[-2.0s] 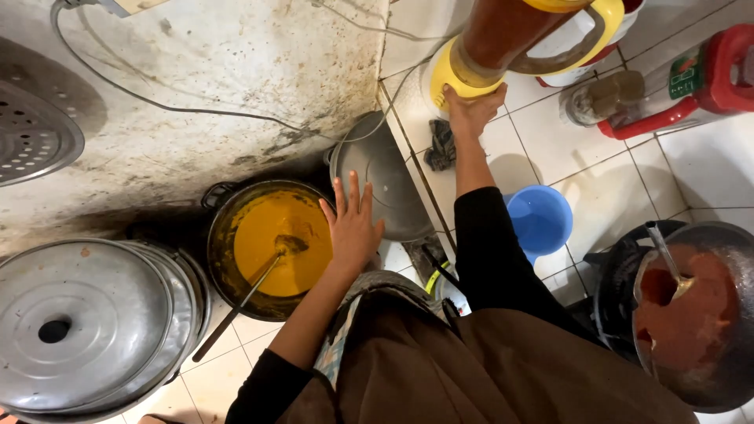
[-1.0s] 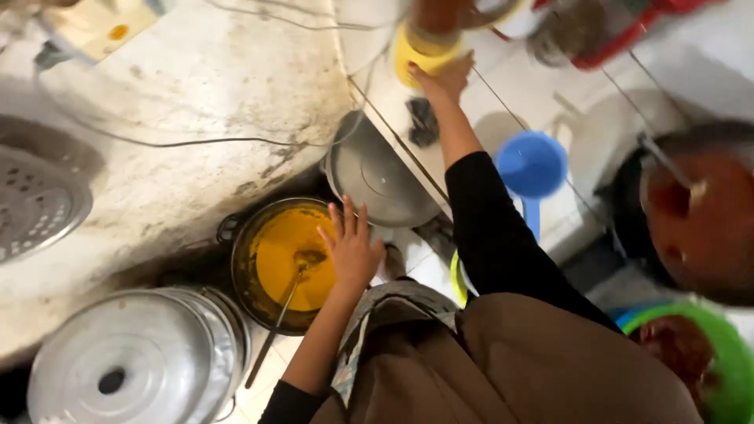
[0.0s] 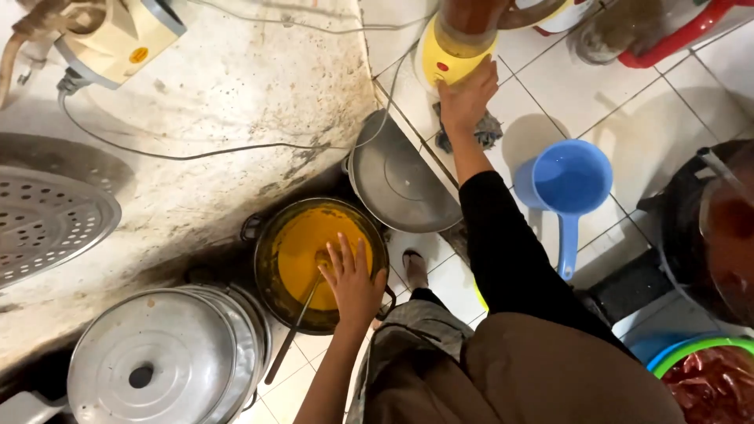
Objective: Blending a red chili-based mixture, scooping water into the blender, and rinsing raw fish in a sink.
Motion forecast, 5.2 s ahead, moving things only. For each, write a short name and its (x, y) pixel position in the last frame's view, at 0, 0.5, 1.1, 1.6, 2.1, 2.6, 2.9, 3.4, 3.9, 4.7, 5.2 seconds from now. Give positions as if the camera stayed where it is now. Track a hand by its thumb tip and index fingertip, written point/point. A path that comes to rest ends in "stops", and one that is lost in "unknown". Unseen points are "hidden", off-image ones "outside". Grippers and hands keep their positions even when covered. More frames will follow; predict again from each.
blue plastic water dipper: (569, 180) (569, 180) (475, 191) (254, 346) outside outside outside outside outside outside outside
left hand: (384, 272)/(360, 240) (390, 273)/(371, 237) (357, 338)/(329, 307) (316, 404)/(273, 394) outside outside outside outside outside outside outside
right hand: (438, 82)/(490, 53) (505, 180)/(549, 154) (471, 242)/(482, 245) (311, 374)/(311, 364) outside outside outside outside outside outside outside

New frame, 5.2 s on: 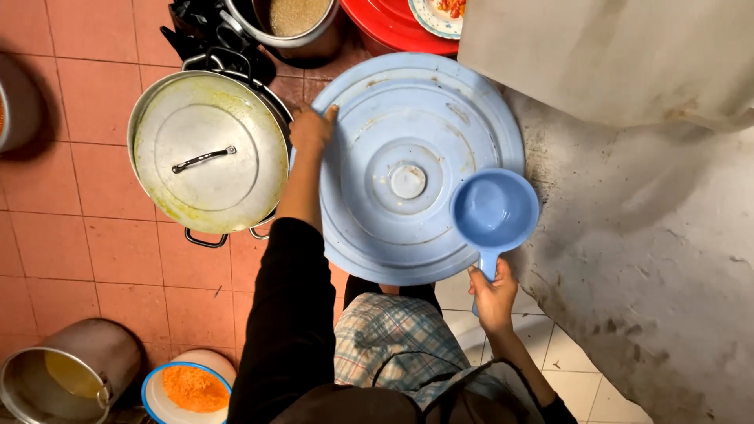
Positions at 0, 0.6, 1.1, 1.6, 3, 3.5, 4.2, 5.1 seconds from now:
blue plastic water dipper: (495, 212) (528, 206) (471, 184) (460, 188) (465, 159) (516, 167) (495, 149) (557, 240)
large light blue bucket lid: (406, 172) (388, 177) (318, 195) (314, 195) (318, 199) (387, 187) (415, 177) (478, 294)
left hand: (339, 107)/(299, 101) (287, 144)/(284, 133) (230, 180)/(203, 164) (323, 227)/(321, 196) (314, 232)/(308, 191) (386, 219)/(382, 179) (398, 216)/(396, 211) (511, 419)/(544, 410)
right hand: (472, 266)/(478, 263) (492, 260)/(501, 255) (453, 228)/(460, 226) (446, 220)/(449, 224) (450, 202)/(458, 210) (490, 222)/(498, 226) (474, 201)/(479, 198) (537, 396)/(549, 391)

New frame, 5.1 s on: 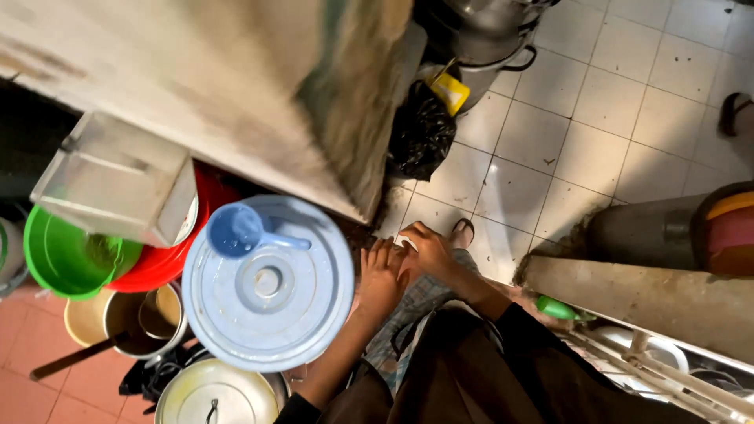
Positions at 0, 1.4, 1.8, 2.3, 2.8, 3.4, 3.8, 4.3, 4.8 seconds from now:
left hand: (407, 272)/(404, 246) outside outside outside outside outside outside outside outside
right hand: (405, 244)/(401, 235) outside outside outside outside outside outside outside outside

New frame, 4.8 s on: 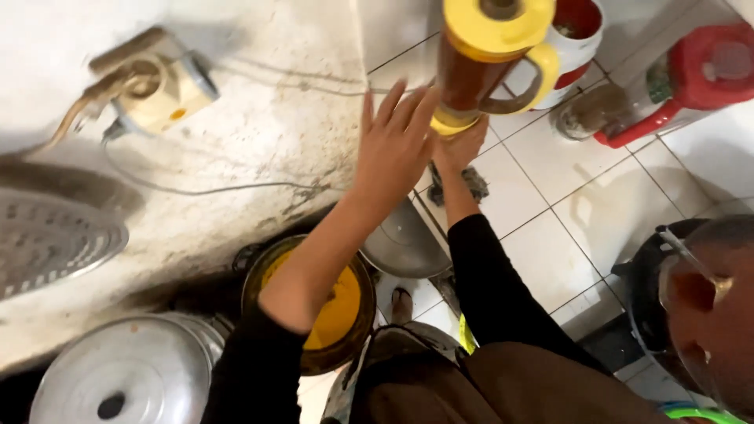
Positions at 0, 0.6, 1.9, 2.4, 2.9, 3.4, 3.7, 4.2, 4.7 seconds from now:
left hand: (429, 141)/(431, 94) (508, 10)/outside unknown
right hand: (428, 125)/(486, 111) (425, 127)/(486, 110) (425, 128)/(485, 110) (425, 132)/(485, 111) (422, 133)/(481, 113) (359, 231)/(365, 200) (286, 372)/(264, 349) outside outside

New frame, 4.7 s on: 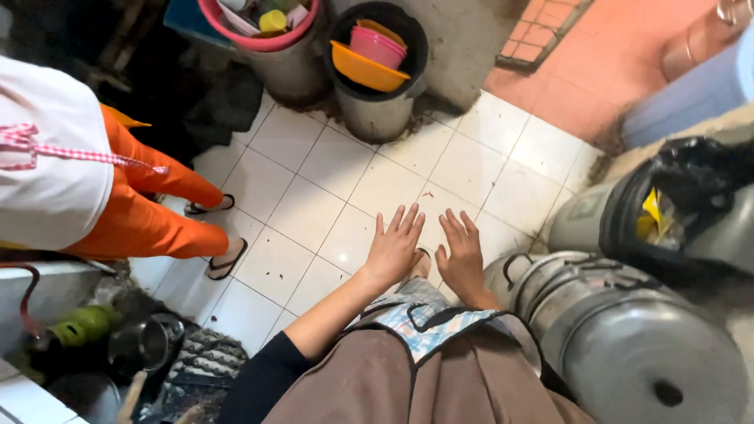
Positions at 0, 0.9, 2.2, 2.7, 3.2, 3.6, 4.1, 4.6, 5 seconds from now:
left hand: (421, 257)/(422, 216) (236, 51)/(209, 13) unknown
right hand: (444, 249)/(445, 218) (231, 27)/outside outside outside outside outside outside (278, 18)/outside (341, 79)/(377, 65)

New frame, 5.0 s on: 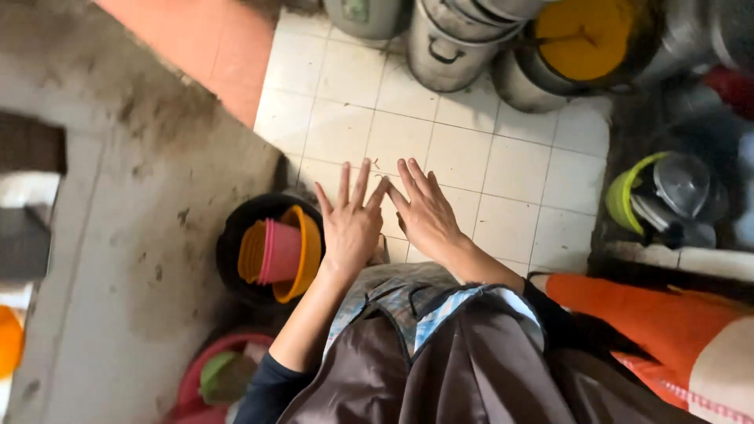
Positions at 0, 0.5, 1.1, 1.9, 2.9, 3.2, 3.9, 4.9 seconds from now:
left hand: (370, 213)/(381, 177) (505, 141)/(504, 126) (644, 56)/(679, 7) outside outside outside outside outside
right hand: (405, 217)/(387, 181) (516, 153)/(522, 140) (686, 35)/outside outside outside outside outside outside

